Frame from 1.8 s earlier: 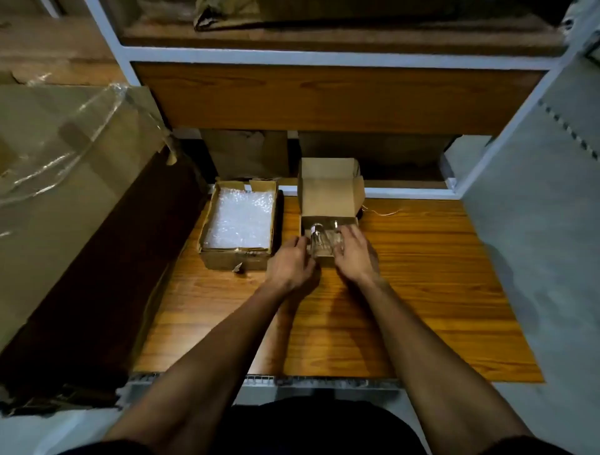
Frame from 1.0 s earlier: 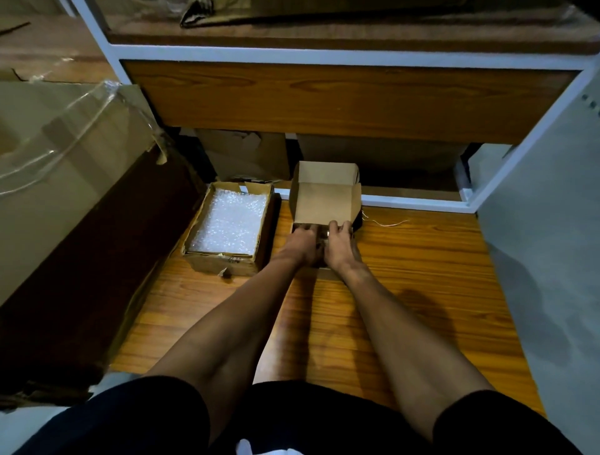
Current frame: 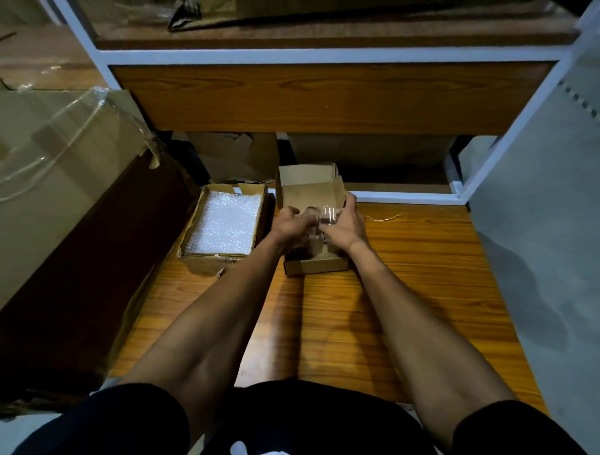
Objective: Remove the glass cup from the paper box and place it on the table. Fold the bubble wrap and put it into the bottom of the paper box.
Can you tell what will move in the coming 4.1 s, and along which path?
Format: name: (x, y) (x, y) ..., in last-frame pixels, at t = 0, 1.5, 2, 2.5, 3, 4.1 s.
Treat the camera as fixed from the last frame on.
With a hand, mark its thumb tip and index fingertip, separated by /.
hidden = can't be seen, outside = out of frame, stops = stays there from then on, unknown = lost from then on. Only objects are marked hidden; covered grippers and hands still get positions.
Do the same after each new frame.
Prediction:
clear glass cup: (308, 220) (385, 223) (390, 220) (382, 219) stops
clear glass cup: (329, 217) (411, 227) stops
left hand: (318, 217)/(300, 214) (388, 235)/(392, 201) (389, 234)/(395, 197) (330, 251)/(321, 234) (305, 269)/(296, 245) (229, 238)/(223, 224)
right hand: (319, 225)/(344, 193) (407, 234)/(409, 197) (404, 228)/(413, 198) (342, 251)/(339, 232) (332, 272)/(337, 248) (244, 237)/(247, 225)

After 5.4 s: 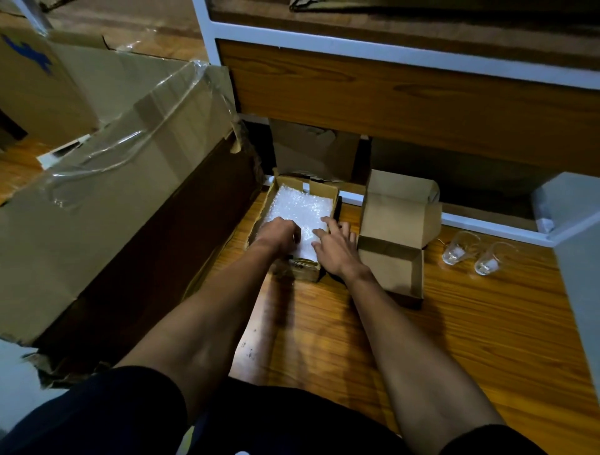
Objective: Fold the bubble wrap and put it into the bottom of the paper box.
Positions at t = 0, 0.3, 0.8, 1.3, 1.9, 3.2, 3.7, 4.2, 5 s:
bubble wrap sheet: (297, 220) (300, 221) (310, 205) (365, 209) (366, 191) (370, 231) (379, 212) (378, 208) (382, 217)
left hand: (290, 244)/(297, 243) (287, 228)/(288, 228) (303, 197)/(305, 199) (330, 212)/(326, 205) (330, 185)/(337, 190) (316, 193)/(324, 189) (324, 186)/(331, 181) (327, 181)/(334, 175) (329, 180)/(338, 184)
right hand: (315, 242)/(315, 233) (325, 239)/(317, 208) (312, 214)/(319, 195) (375, 199)/(376, 194) (430, 176)/(398, 178) (420, 206)/(417, 198) (431, 181)/(429, 163) (429, 176)/(432, 166) (422, 198)/(422, 188)

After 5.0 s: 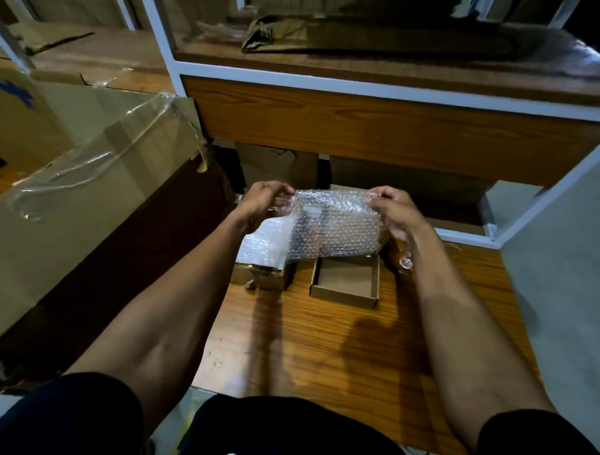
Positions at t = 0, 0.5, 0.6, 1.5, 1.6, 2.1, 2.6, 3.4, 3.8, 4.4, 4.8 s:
bubble wrap sheet: (334, 223) (336, 219) (337, 217) (335, 221) (334, 216) (336, 226) (332, 215) (338, 231) (340, 240) (349, 255) (350, 267)
left hand: (284, 192)/(292, 195) (293, 202)/(295, 184) (296, 198)/(296, 181) (305, 209)/(297, 204) (303, 204)/(299, 198) (320, 193)/(313, 196) (311, 202)/(309, 200) (298, 220)/(318, 213) (303, 223)/(312, 223) (317, 231)/(325, 240) (329, 256)/(328, 250)
right hand: (367, 205)/(366, 196) (373, 201)/(381, 186) (374, 201)/(383, 186) (374, 199)/(369, 199) (371, 201)/(368, 200) (345, 209)/(342, 207) (355, 207)/(351, 201) (371, 224)/(368, 220) (379, 232)/(372, 227) (377, 247)/(373, 241) (377, 263)/(373, 252)

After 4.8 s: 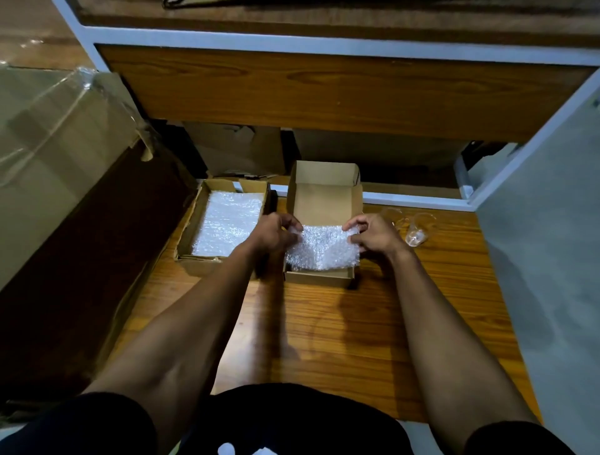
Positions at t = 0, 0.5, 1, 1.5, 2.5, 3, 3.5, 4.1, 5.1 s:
left hand: (300, 239)/(298, 232) (302, 248)/(301, 236) (302, 248)/(305, 233) (307, 258)/(300, 250) (314, 256)/(308, 241) (317, 283)/(306, 258) (310, 283)/(311, 242) (309, 273)/(312, 242) (318, 282)/(314, 247)
right hand: (351, 241)/(345, 230) (341, 250)/(343, 230) (333, 250)/(339, 242) (333, 253)/(327, 247) (314, 264)/(312, 253) (318, 286)/(324, 253) (311, 280)/(319, 243) (314, 273)/(323, 246) (318, 285)/(325, 245)

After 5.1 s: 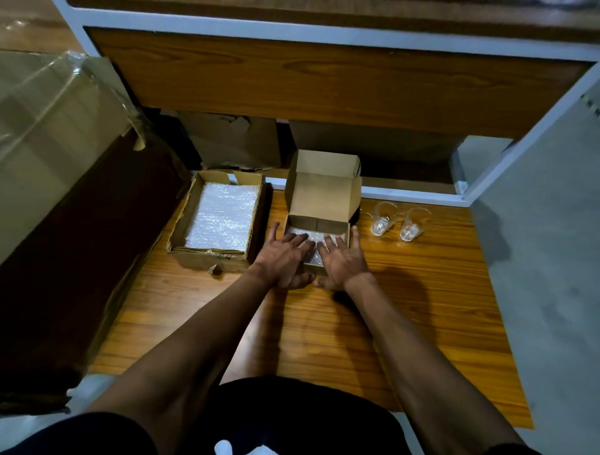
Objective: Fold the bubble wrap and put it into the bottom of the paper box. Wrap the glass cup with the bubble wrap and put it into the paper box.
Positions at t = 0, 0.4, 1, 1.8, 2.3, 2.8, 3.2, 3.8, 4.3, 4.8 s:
bubble wrap sheet: (222, 217) (222, 217) (222, 217) (222, 217) (224, 212) (222, 203) (226, 200) (279, 204) (295, 218) (301, 215)
left hand: (312, 276)/(309, 241) (317, 275)/(310, 243) (301, 266)/(304, 247) (223, 227)/(219, 211) (209, 218)/(214, 214) (209, 206)/(208, 207) (204, 184)/(208, 190) (265, 194)/(260, 188) (271, 206)/(273, 200) (267, 198)/(285, 201)
right hand: (313, 279)/(320, 239) (315, 279)/(322, 240) (312, 269)/(310, 257) (234, 231)/(241, 215) (228, 220)/(242, 193) (224, 180)/(226, 194) (253, 185)/(245, 187) (297, 199)/(309, 185) (316, 204)/(315, 197) (335, 200)/(318, 203)

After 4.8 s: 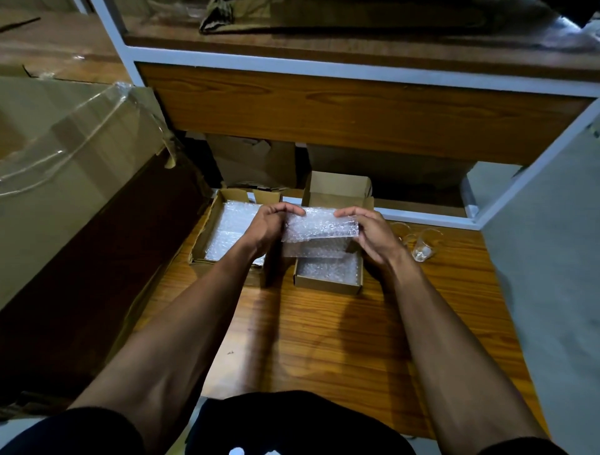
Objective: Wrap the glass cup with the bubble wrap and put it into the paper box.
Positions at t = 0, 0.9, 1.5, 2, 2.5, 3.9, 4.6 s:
bubble wrap sheet: (319, 231) (324, 244) (325, 233) (330, 242) (336, 241) (329, 241) (337, 240)
left hand: (286, 215)/(304, 217) (317, 226)/(316, 204) (328, 227)/(306, 212) (318, 233)/(319, 228) (309, 234)/(319, 231) (331, 232)/(323, 232) (331, 236)/(333, 221)
right hand: (351, 218)/(335, 220) (323, 233)/(322, 223) (334, 225)/(337, 213) (345, 234)/(347, 226) (356, 231)/(353, 228) (340, 236)/(348, 224) (337, 240)/(343, 226)

